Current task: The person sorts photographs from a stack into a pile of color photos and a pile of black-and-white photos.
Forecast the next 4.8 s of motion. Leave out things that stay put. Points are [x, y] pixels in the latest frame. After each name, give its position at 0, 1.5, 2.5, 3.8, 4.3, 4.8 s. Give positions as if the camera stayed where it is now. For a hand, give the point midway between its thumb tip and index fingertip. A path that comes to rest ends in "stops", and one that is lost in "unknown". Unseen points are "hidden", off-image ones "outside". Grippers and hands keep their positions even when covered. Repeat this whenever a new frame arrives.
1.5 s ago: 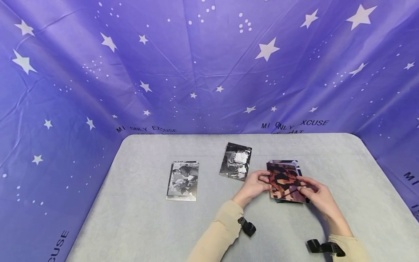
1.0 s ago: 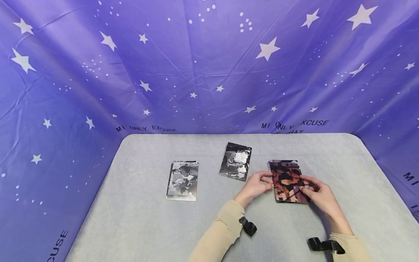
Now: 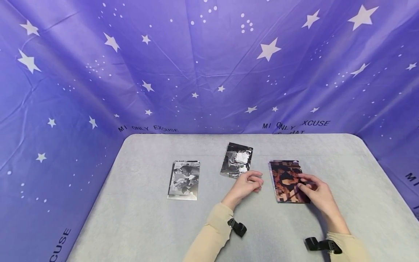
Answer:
dark black-and-white photograph: [237, 161] [237, 161] [237, 161] [235, 165] [233, 167] [225, 170]
left hand: [265, 181] [236, 169] [226, 160] [224, 166] [222, 169] [214, 171]
right hand: [303, 181] [269, 169] [257, 164] [253, 166] [250, 167] [241, 170]

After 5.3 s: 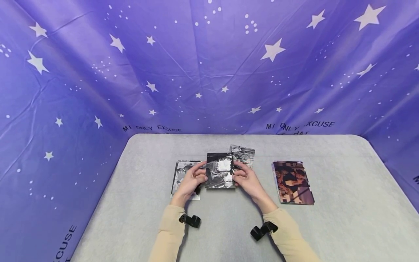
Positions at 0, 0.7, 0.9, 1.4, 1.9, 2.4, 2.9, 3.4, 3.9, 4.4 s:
dark black-and-white photograph: [220, 170] [206, 175] [202, 178] [192, 181] [186, 181] stops
left hand: [209, 171] [195, 177] [191, 179] [181, 183] [174, 183] [172, 181] [173, 177] [183, 175] [200, 171] [213, 168]
right hand: [236, 171] [221, 176] [217, 178] [207, 182] [200, 181] [203, 181] [218, 176] [228, 173] [242, 169] [252, 167]

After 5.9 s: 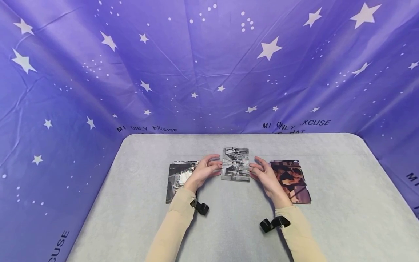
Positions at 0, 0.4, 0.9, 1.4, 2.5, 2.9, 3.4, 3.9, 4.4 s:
light gray black-and-white photograph: [235, 164] [235, 165] [234, 170] [231, 173] [218, 174] [210, 175] [194, 181] [184, 182] [182, 183]
left hand: [223, 162] [223, 166] [222, 170] [220, 173] [207, 174] [198, 175] [183, 180] [172, 183] [166, 183]
right hand: [258, 164] [256, 164] [253, 168] [249, 171] [235, 171] [226, 172] [212, 178] [202, 180] [200, 181]

